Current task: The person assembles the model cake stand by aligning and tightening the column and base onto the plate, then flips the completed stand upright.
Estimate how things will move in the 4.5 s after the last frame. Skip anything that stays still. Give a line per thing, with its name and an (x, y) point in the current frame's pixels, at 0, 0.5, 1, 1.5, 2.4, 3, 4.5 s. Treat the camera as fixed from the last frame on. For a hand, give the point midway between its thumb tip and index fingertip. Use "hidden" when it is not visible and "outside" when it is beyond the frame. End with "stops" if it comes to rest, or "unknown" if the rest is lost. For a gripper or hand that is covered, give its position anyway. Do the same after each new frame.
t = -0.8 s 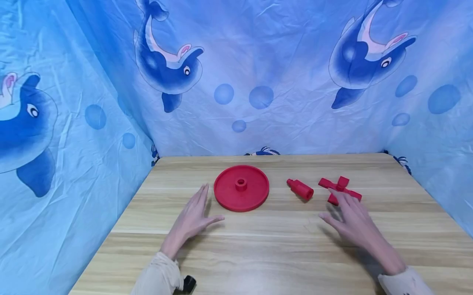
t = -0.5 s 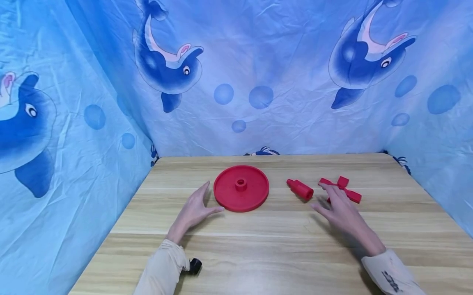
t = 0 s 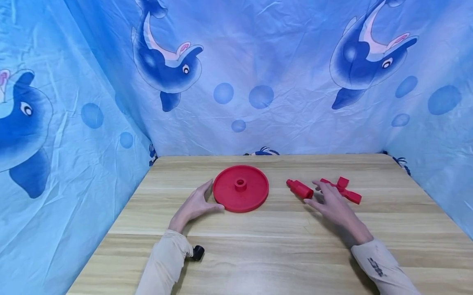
red cylindrical column: (300, 189) (300, 189) (300, 188) (299, 184) (271, 179) (259, 178) (243, 175)
right hand: (307, 193) (303, 193) (303, 193) (302, 185) (273, 178) (261, 177) (241, 170)

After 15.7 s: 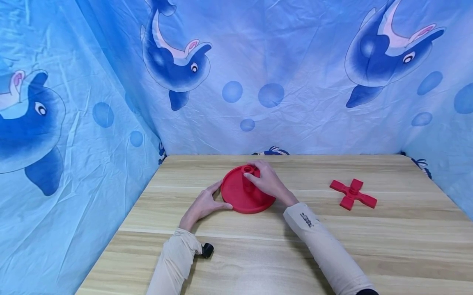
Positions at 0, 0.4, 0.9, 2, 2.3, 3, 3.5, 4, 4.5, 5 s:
right hand: (241, 171) (242, 171) (250, 171) (316, 176) (333, 179) (360, 188) (369, 199) (370, 203) (371, 202) (369, 199)

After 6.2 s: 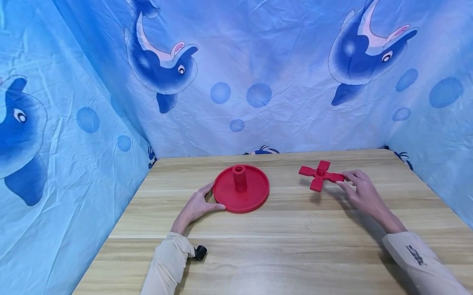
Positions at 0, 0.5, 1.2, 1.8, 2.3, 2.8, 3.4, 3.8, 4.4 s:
red cross-shaped base: (320, 175) (309, 171) (293, 168) (282, 167) (275, 166) (267, 167) (256, 167) (252, 170) (243, 174)
right hand: (337, 181) (325, 176) (308, 172) (297, 170) (290, 169) (282, 168) (271, 167) (267, 169) (256, 173)

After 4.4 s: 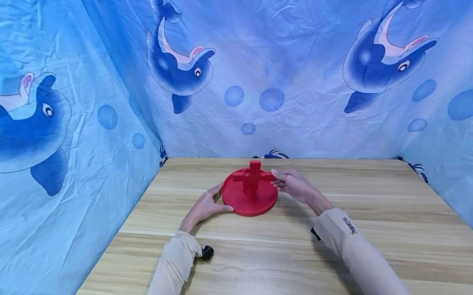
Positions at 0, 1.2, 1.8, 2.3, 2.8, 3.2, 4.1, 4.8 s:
red cross-shaped base: (254, 176) (248, 168) stops
right hand: (266, 176) (260, 172) (258, 176) (257, 177) (257, 180) (264, 169) (261, 171) (263, 176)

